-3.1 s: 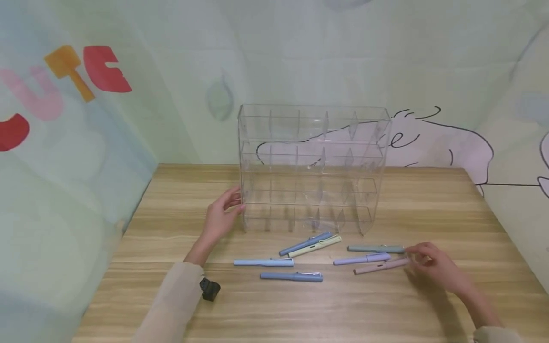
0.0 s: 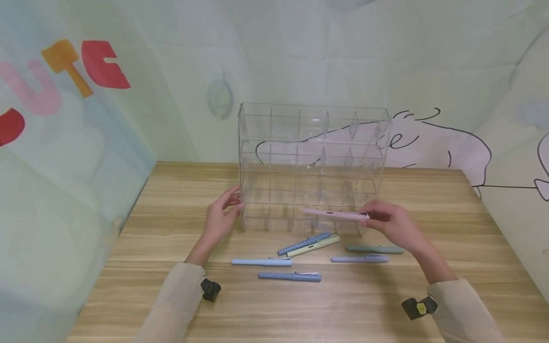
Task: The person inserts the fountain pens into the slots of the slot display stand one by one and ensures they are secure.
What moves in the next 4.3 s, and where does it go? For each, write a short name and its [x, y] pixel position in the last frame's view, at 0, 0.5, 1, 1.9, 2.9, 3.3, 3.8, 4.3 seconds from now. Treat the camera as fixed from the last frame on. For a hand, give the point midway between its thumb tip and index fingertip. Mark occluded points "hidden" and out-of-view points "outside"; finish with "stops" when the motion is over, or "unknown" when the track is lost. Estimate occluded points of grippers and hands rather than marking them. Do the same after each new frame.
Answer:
dusty pink fountain pen: [336, 214] [303, 209] [279, 211] [264, 213] stops
right hand: [347, 218] [311, 211] [283, 212] [268, 212] [272, 212] [271, 214] [271, 214] [297, 220]

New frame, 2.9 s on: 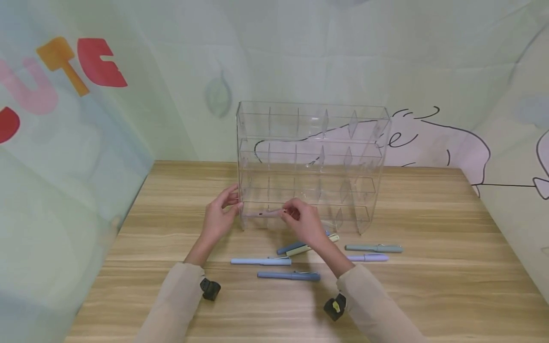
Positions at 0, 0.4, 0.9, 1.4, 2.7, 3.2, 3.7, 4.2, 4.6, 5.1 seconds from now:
right hand: [271, 211] [269, 213] [270, 213] [296, 219] [361, 255] [360, 258] [362, 259] [363, 259] stops

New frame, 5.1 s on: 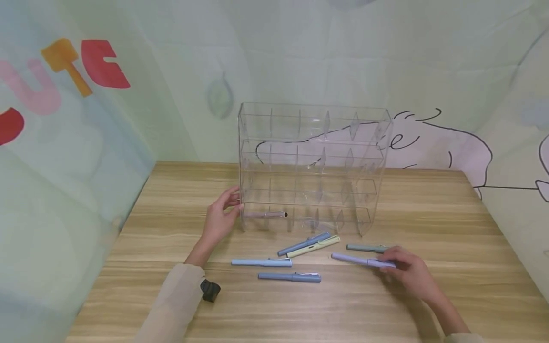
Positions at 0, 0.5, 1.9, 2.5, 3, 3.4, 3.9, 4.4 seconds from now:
lavender fountain pen: [364, 261] [366, 247] [301, 217] [295, 216] stops
right hand: [368, 263] [373, 250] [297, 217] [291, 216] [299, 212] [298, 216] [299, 215] [329, 231]

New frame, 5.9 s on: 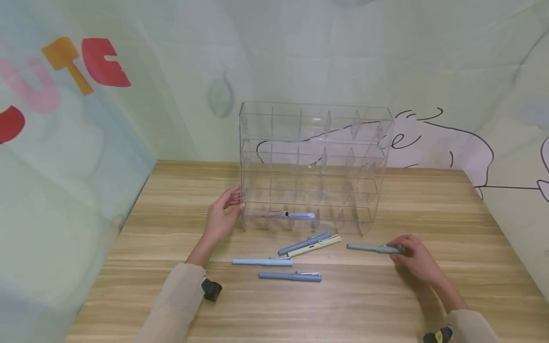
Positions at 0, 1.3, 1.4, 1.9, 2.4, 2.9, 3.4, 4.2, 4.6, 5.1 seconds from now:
gray-green fountain pen: [376, 248] [377, 246] [374, 243] [350, 223] [330, 216] [322, 216] stops
right hand: [377, 249] [381, 249] [379, 247] [355, 228] [330, 218] [318, 217] [321, 213] [325, 215] [326, 215] [330, 234]

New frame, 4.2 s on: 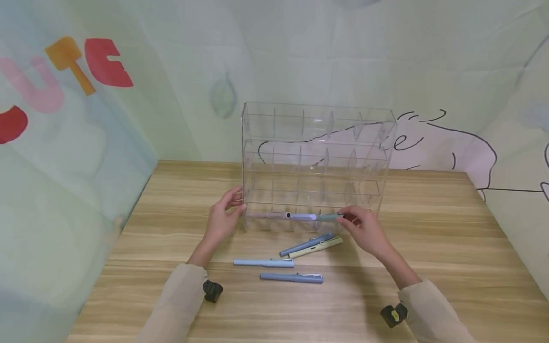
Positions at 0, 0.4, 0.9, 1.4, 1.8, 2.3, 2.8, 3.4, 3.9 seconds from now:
slate blue fountain pen: [292, 277] [292, 277] [292, 277] [292, 277] [292, 277] [291, 277] [293, 279] [304, 272] [337, 250]
right hand: [327, 216] [328, 216] [332, 235] [312, 265] [304, 277] [305, 278] [306, 279] [316, 266] [351, 246]

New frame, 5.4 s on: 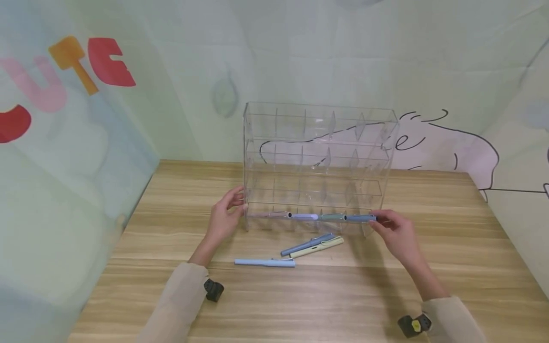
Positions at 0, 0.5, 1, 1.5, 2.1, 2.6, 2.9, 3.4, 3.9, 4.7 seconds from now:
right hand: [358, 218] [354, 219] [359, 216] [358, 219] [361, 222] [342, 240] [321, 250] [288, 258] [275, 261] [272, 265]

